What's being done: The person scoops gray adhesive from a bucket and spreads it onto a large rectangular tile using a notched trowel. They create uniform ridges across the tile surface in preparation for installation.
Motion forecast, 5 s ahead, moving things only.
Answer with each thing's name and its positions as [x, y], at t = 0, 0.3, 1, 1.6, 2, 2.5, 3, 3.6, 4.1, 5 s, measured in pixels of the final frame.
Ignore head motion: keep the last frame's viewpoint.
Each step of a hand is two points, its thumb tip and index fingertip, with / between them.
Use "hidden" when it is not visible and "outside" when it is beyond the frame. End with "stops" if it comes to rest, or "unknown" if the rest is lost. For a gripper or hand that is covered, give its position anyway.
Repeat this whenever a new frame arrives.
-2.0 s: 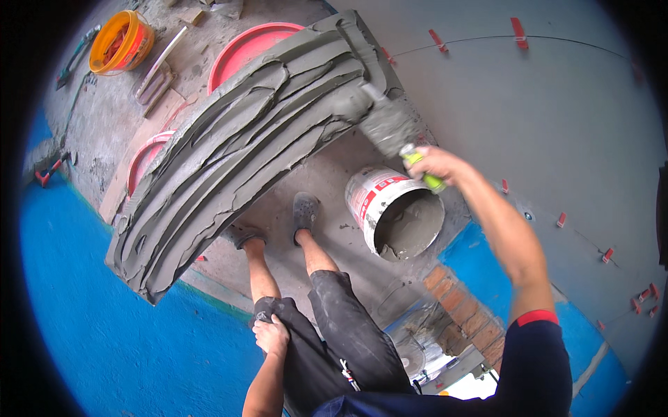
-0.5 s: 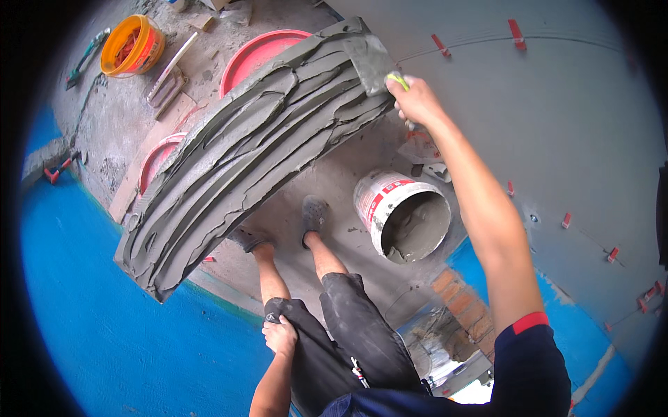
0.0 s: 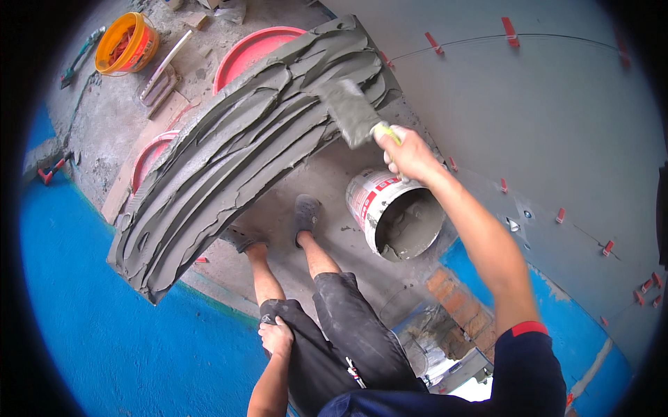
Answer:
trowel with yellow-green handle: [364, 123] [393, 120] [355, 162] [181, 306] [158, 315] [169, 306] [183, 291] [151, 278] [129, 288] [167, 262]
left hand: [278, 317]/[265, 327] [279, 315]/[267, 325] [285, 329]/[273, 340] [282, 337]/[274, 340] [278, 339]/[270, 342] [276, 340]/[270, 343] [274, 339]/[269, 342] [271, 340]/[265, 343] stops
right hand: [381, 130]/[387, 139] [401, 132]/[401, 144] [368, 174]/[367, 183] [190, 320]/[194, 320] [166, 334]/[176, 326] [172, 315]/[179, 312] [193, 313]/[201, 301] [164, 297]/[169, 283] [135, 298]/[143, 293] [178, 282]/[187, 267]

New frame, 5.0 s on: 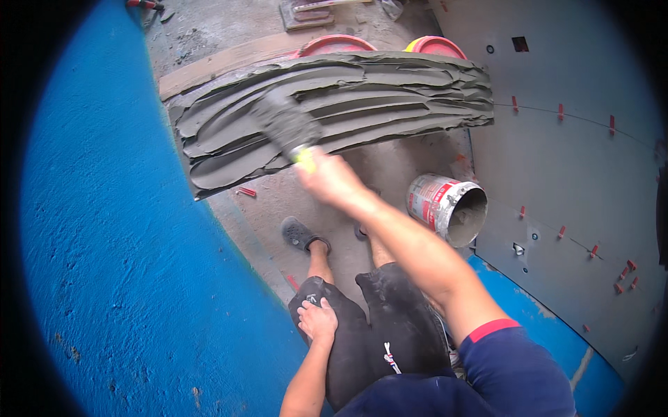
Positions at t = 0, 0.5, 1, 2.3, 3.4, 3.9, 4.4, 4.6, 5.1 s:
trowel with yellow-green handle: [295, 139] [372, 128] [413, 139] [487, 121] [429, 160] [467, 221] [443, 258] [455, 269] [428, 279]
left hand: [324, 301]/[308, 306] [328, 301]/[313, 306] [323, 302]/[307, 303] [352, 299]/[335, 306] [350, 298]/[333, 306] [339, 296]/[322, 303] [320, 283]/[300, 288] stops
right hand: [300, 166]/[313, 158] [381, 136]/[367, 144] [402, 162]/[407, 159] [490, 125]/[479, 130] [402, 173]/[383, 185] [466, 250]/[458, 246] [427, 273]/[425, 278] [438, 278]/[433, 284] [404, 294]/[416, 290]

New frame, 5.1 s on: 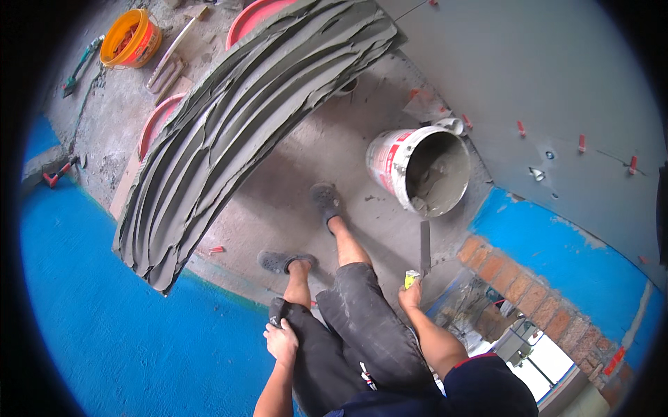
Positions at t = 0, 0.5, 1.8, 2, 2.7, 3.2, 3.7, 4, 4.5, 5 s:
trowel with yellow-green handle: [422, 261] [419, 69] [215, 277] [201, 310] [432, 195] [427, 226] [430, 222] [430, 222] [430, 222] hidden
long rectangular tile coated with gray adhesive: [238, 119] [238, 119] [238, 119] [238, 119] [238, 119] [238, 119] [238, 119] [264, 141] [269, 152] [269, 162]
left hand: [285, 319]/[273, 326] [301, 318]/[290, 327] [334, 332]/[323, 335] [337, 332]/[327, 334] [321, 327]/[314, 336] [306, 325]/[296, 336] [171, 301]/[183, 311] [138, 275]/[154, 274] [140, 288]/[161, 284] [148, 357]/[176, 357]
right hand: [404, 282]/[418, 273] [399, 88]/[402, 90] [224, 303]/[226, 295] [219, 332]/[221, 328] [416, 243]/[426, 240] [419, 258]/[430, 245] [338, 167]/[327, 177] [311, 142]/[286, 141] [319, 127]/[290, 129] [323, 122]/[298, 138]

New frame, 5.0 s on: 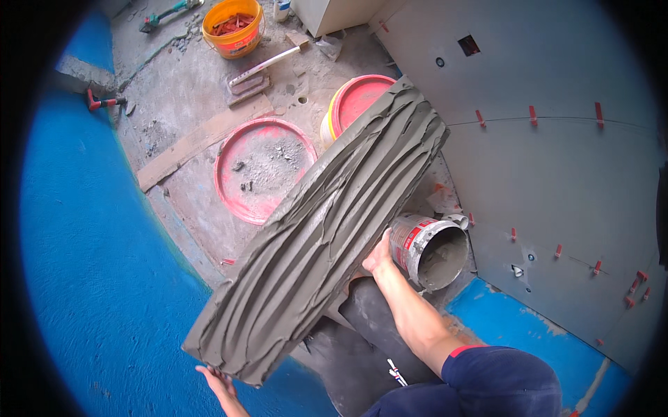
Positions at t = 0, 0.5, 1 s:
long rectangular tile coated with gray adhesive: [330, 227] [343, 249] [339, 285]
left hand: [195, 367]/[211, 363] outside unknown
right hand: [389, 226]/[363, 223] [414, 232]/[386, 238] [433, 236]/[394, 246]

